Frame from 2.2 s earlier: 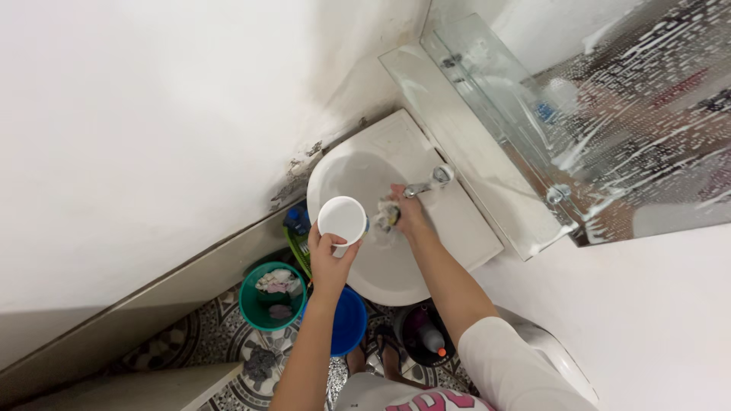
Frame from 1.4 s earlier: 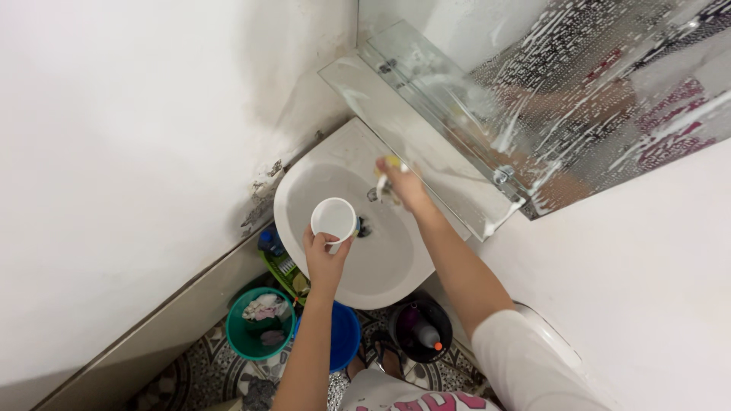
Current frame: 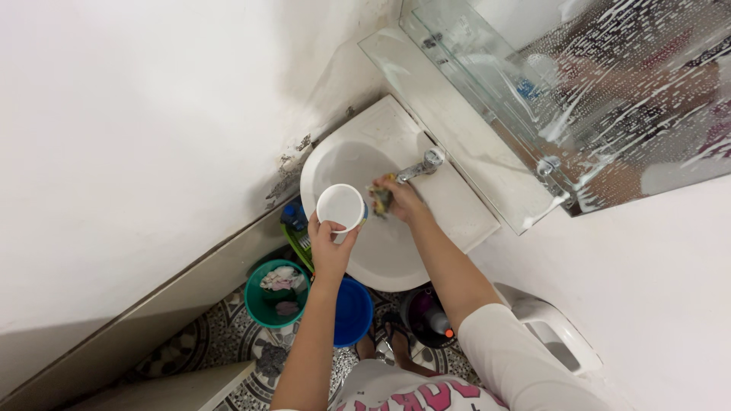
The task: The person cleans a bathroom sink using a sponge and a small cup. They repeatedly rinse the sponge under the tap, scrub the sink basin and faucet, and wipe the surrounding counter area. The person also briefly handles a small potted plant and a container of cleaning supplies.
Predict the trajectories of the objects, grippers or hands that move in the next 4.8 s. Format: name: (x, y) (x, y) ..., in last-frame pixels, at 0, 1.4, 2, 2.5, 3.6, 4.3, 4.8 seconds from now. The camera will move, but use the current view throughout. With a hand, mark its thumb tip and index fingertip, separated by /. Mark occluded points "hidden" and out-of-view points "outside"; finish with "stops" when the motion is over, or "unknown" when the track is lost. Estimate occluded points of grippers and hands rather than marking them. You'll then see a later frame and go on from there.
white plastic cup with blue and yellow label: (340, 209) (377, 207) (384, 200) (385, 201) (384, 200) (357, 224) (440, 243)
yellow and green sponge: (382, 198) (448, 211) (468, 212) (459, 253) stops
left hand: (357, 228)/(341, 230) (387, 223)/(372, 221) (392, 219)/(378, 216) (394, 218)/(379, 216) (393, 217)/(377, 214) (370, 244)/(350, 240) (433, 262)/(420, 231)
right hand: (379, 182)/(382, 179) (431, 224)/(432, 195) (433, 231)/(449, 203) (422, 166)/(437, 162) (416, 165)/(432, 160) (394, 232)/(383, 209) (449, 273)/(454, 261)

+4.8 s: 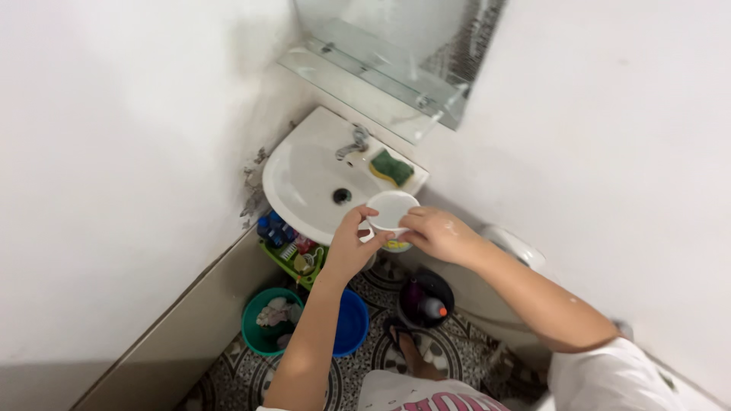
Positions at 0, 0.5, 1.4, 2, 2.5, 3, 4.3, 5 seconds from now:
white plastic cup with blue and yellow label: (392, 218) (491, 74) (466, 107) (426, 238) (441, 165) (365, 261) (319, 186) (320, 183)
left hand: (390, 234)/(376, 214) (397, 228)/(391, 210) (390, 225)/(382, 208) (380, 232)/(372, 217) (372, 246)/(361, 230) (372, 258)/(346, 230) (335, 202)/(316, 197) (332, 199)/(316, 198)
right hand: (403, 240)/(406, 230) (505, 80)/(510, 66) (468, 84)/(462, 80) (438, 232)/(429, 226) (448, 138)/(441, 132) (369, 249)/(358, 247) (354, 168)/(346, 157) (356, 168)/(355, 149)

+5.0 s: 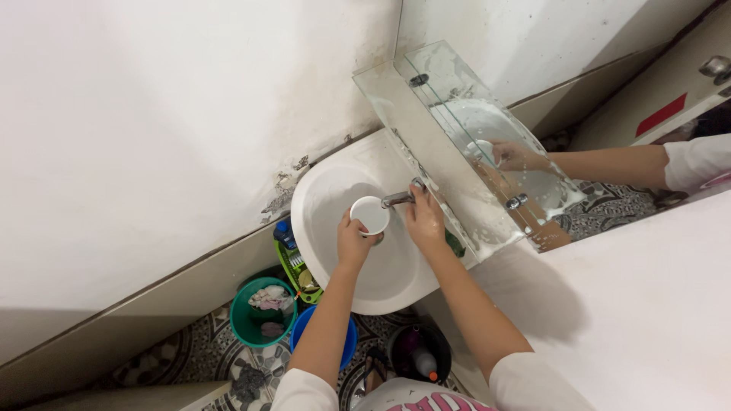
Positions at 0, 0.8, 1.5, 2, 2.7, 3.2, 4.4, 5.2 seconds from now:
white plastic cup with blue and yellow label: (369, 216) (372, 218) (366, 228) (391, 257) (542, 119) (514, 172) (507, 359) (433, 339)
left hand: (380, 234)/(364, 232) (382, 237)/(366, 235) (378, 248)/(361, 247) (402, 280)/(379, 278) (451, 318)/(433, 284) (434, 314)/(421, 285) (455, 366)/(445, 342) (429, 362)/(398, 316)
right hand: (409, 205)/(412, 185) (405, 202)/(405, 181) (397, 188)/(408, 190) (418, 287)/(401, 264) (550, 103)/(555, 95) (543, 181)/(528, 160) (528, 369)/(514, 355) (445, 338)/(436, 332)

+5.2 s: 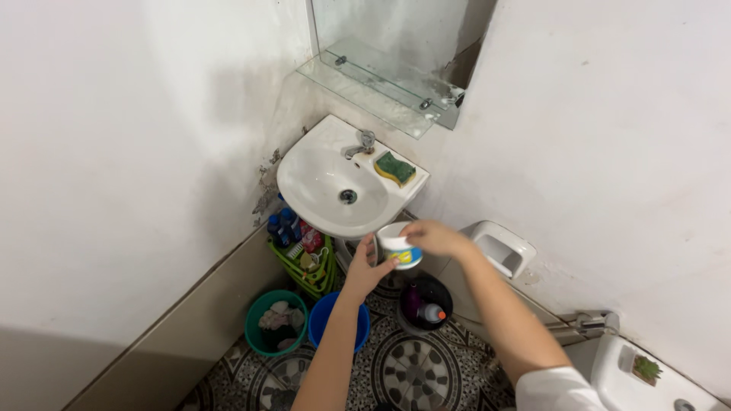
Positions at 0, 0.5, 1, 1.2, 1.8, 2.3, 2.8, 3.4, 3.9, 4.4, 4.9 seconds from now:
white plastic cup with blue and yellow label: (399, 245) (348, 226) (338, 186) (336, 176) (339, 172) (345, 172) (358, 179) (359, 184) (346, 174) (353, 176) (436, 163)
left hand: (396, 261)/(369, 235) (364, 236)/(325, 216) (352, 196)/(319, 178) (350, 187)/(318, 169) (350, 188)/(325, 166) (331, 191)/(323, 182) (339, 168)/(347, 168) (346, 157)/(350, 165) (327, 170)/(333, 173) (334, 176)/(340, 174) (383, 172)/(386, 170)
right hand: (408, 242)/(401, 241) (381, 204)/(370, 192) (356, 150)/(365, 145) (357, 155)/(359, 144) (351, 191)/(345, 182) (355, 183)/(352, 180) (362, 166)/(361, 166) (366, 183)/(365, 178) (355, 183)/(354, 178) (358, 190)/(356, 186) (434, 160)/(431, 158)

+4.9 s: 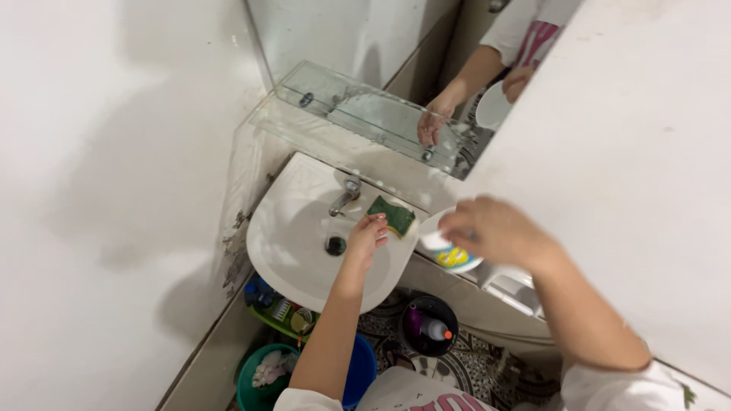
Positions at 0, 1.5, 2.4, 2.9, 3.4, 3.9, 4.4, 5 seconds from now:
white plastic cup with blue and yellow label: (450, 242) (339, 219) (318, 223) (312, 229) (296, 231) (287, 237) (284, 237) (320, 225)
yellow and green sponge: (391, 216) (391, 216) (335, 216) (307, 224) (303, 218) (274, 182) (268, 88) (324, 121)
left hand: (380, 221)/(382, 217) (339, 244)/(314, 227) (332, 236)/(299, 212) (301, 242)/(311, 209) (297, 250)/(290, 217) (305, 248)/(260, 234) (303, 248)/(256, 230) (338, 238)/(291, 215)
right hand: (448, 239)/(442, 234) (347, 233)/(347, 228) (359, 236)/(356, 213) (331, 210)/(322, 209) (324, 205)/(326, 206) (324, 192)/(321, 179) (315, 107)/(302, 99) (369, 149)/(352, 140)

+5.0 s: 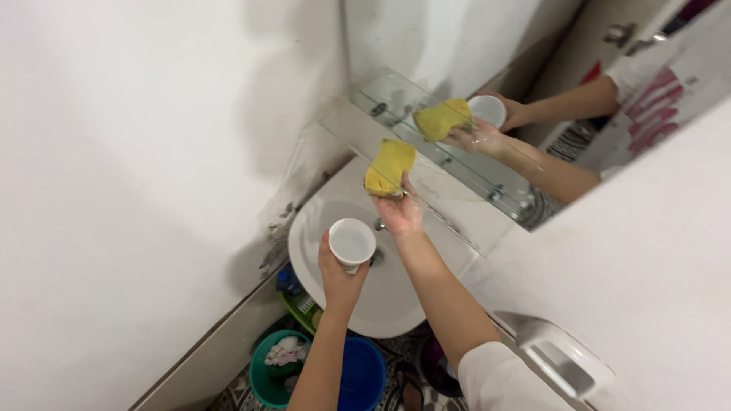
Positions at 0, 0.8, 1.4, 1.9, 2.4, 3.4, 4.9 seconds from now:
white plastic cup with blue and yellow label: (352, 244) (394, 257) (350, 263) (303, 281) (308, 273) (312, 272) (274, 275)
yellow and green sponge: (389, 168) (454, 229) (423, 246) (347, 254) (350, 250) (347, 249) (330, 295)
left hand: (367, 258)/(325, 232) (409, 273)/(373, 241) (367, 279)/(323, 254) (321, 290)/(275, 275) (326, 284)/(284, 273) (330, 283)/(287, 271) (295, 284)/(249, 274)
right hand: (406, 173)/(391, 163) (474, 235)/(451, 221) (437, 247)/(411, 225) (357, 255)/(350, 234) (340, 243)/(341, 243) (340, 246)/(340, 240) (343, 306)/(325, 289)

